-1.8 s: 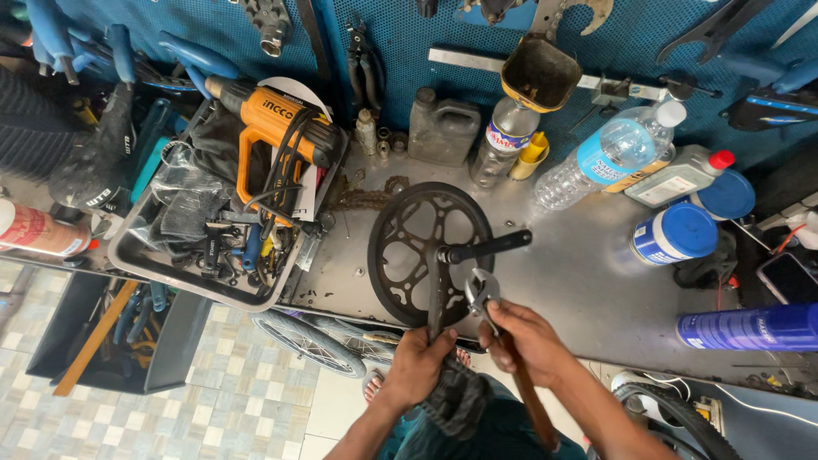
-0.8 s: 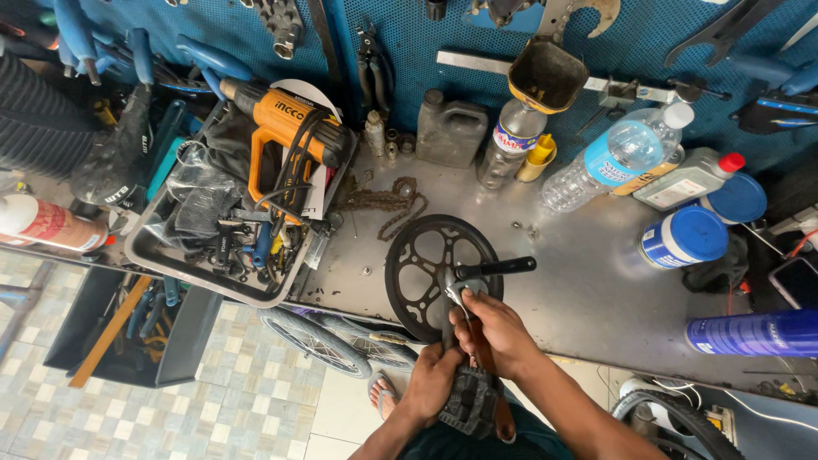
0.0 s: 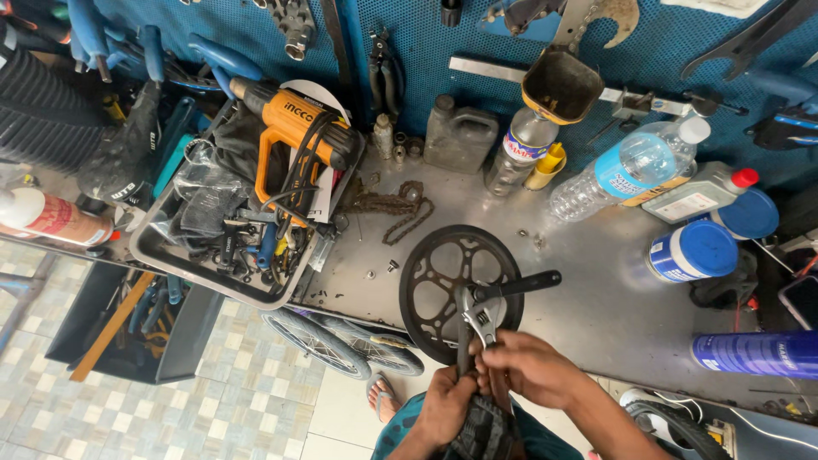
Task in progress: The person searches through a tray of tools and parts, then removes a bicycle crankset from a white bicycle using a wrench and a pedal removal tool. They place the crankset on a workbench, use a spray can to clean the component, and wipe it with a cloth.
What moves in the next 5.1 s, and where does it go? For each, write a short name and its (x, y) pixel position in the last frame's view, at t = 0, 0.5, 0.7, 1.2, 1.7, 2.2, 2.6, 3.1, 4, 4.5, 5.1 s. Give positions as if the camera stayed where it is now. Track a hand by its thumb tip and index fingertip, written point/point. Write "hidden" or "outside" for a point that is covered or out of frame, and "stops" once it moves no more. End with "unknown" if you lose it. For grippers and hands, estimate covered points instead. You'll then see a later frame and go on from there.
black crankset with pedal: (460, 302) (455, 292) (456, 298) (446, 298) (446, 296) (453, 300) (467, 308) (464, 290) (467, 285) (469, 280) (469, 255)
adjustable wrench with brown handle: (493, 363) (482, 346) (480, 339) (471, 335) (475, 331) (509, 321) (520, 288) (519, 285) (608, 298) stops
crank puller with black handle: (515, 286) (504, 271) (499, 273) (480, 263) (470, 253) (464, 248) (443, 274) (443, 260) (441, 253) (443, 289) (479, 283)
left hand: (472, 372)/(482, 379) (458, 335)/(481, 366) (452, 333)/(482, 355) (439, 328)/(472, 354) (439, 325)/(476, 353) (435, 323)/(453, 362) (442, 322)/(442, 354) (438, 308)/(428, 347) (449, 305)/(454, 345) (454, 304)/(453, 329) (463, 297)/(475, 333)
right hand: (485, 352)/(476, 348) (493, 380)/(484, 361) (488, 378)/(479, 355) (482, 365)/(468, 362) (486, 364)/(469, 356) (529, 344)/(527, 343) (515, 302)/(529, 295) (504, 290)/(505, 301) (458, 272)/(496, 276) (491, 281)/(475, 255) (475, 243)/(499, 249)

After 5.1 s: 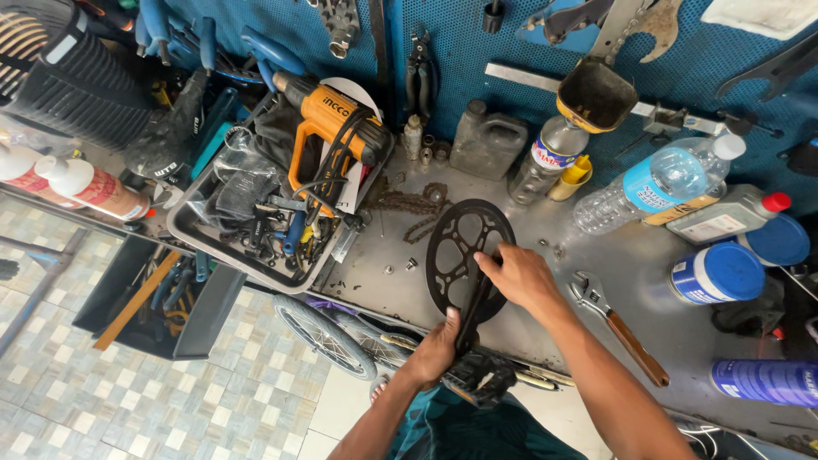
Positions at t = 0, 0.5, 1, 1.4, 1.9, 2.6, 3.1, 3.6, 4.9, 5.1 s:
black crankset with pedal: (470, 268) (472, 281) (472, 275) (490, 278) (477, 267) (479, 267) (480, 274) (497, 274) (462, 265) (462, 263)
crank puller with black handle: (478, 296) (482, 273) (486, 252) (502, 254) (499, 260) (496, 269) (500, 274) (547, 297) (528, 279) (525, 276)
left hand: (461, 309)/(471, 346) (485, 291)/(473, 318) (498, 277)/(484, 291) (509, 325)/(498, 337) (498, 325)/(492, 339) (496, 328)/(492, 341) (498, 332)/(491, 346) (510, 320)/(512, 343) (464, 306)/(474, 336) (464, 302)/(476, 331)
right hand: (476, 257)/(500, 264) (478, 253)/(492, 265) (471, 260)/(488, 245) (487, 258)/(508, 240) (478, 260)/(501, 247) (484, 268)/(504, 258) (489, 273)/(504, 259) (495, 267)/(518, 272) (468, 255)/(494, 257) (469, 255)/(488, 242)

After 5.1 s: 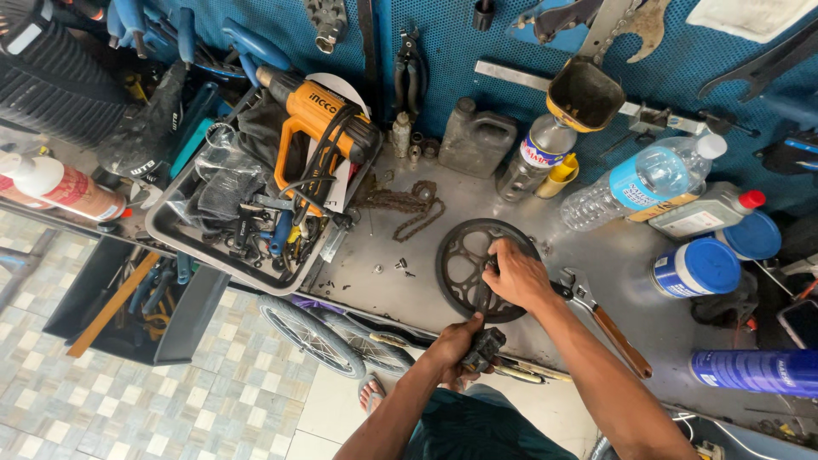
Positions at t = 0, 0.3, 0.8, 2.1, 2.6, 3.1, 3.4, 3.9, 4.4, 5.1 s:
black crankset with pedal: (486, 275) (491, 274) (483, 264) hidden hidden (461, 276) stops
crank puller with black handle: (537, 281) (544, 286) (521, 239) hidden hidden hidden (313, 267) stops
silver and red spray can: hidden hidden hidden hidden outside (750, 206) (720, 340) (620, 364) (574, 350) (472, 420)
red spray can cap: hidden hidden hidden hidden hidden hidden outside (666, 311) (598, 294) (447, 387)
left hand: (478, 311)/(491, 339) (473, 312)/(485, 324) (465, 306)/(477, 317) unknown
right hand: (483, 263)/(500, 249) (486, 254)/(508, 258) (505, 224)/(497, 207) unknown

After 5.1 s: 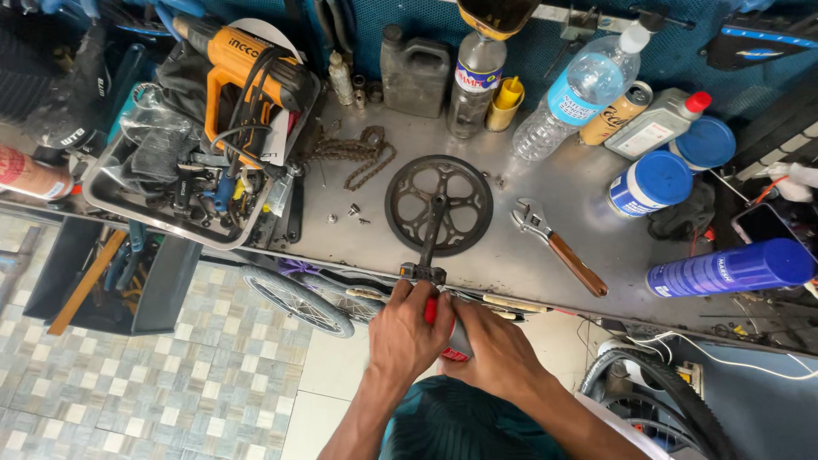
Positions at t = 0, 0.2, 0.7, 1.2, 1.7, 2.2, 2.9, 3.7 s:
silver and red spray can: (455, 340) (470, 336) (535, 277) (533, 256) (530, 259) (521, 220) (497, 174) (499, 174)
red spray can cap: (431, 310) (404, 306) (359, 320) (361, 346) (358, 358) (361, 357) (356, 360) (351, 357)
left hand: (445, 298)/(433, 300) (411, 285)/(413, 286) (352, 294)/(362, 296) (353, 322)/(361, 324) (350, 333)/(361, 333) (354, 333)/(365, 332) (343, 338)/(353, 336) (339, 335)/(350, 334)
right hand: (443, 363)/(455, 296) (466, 365)/(465, 299) (560, 249)/(546, 214) (542, 219)/(534, 184) (543, 210)/(515, 187) (494, 210)/(498, 159) (481, 184)/(461, 145) (489, 189)/(464, 147)

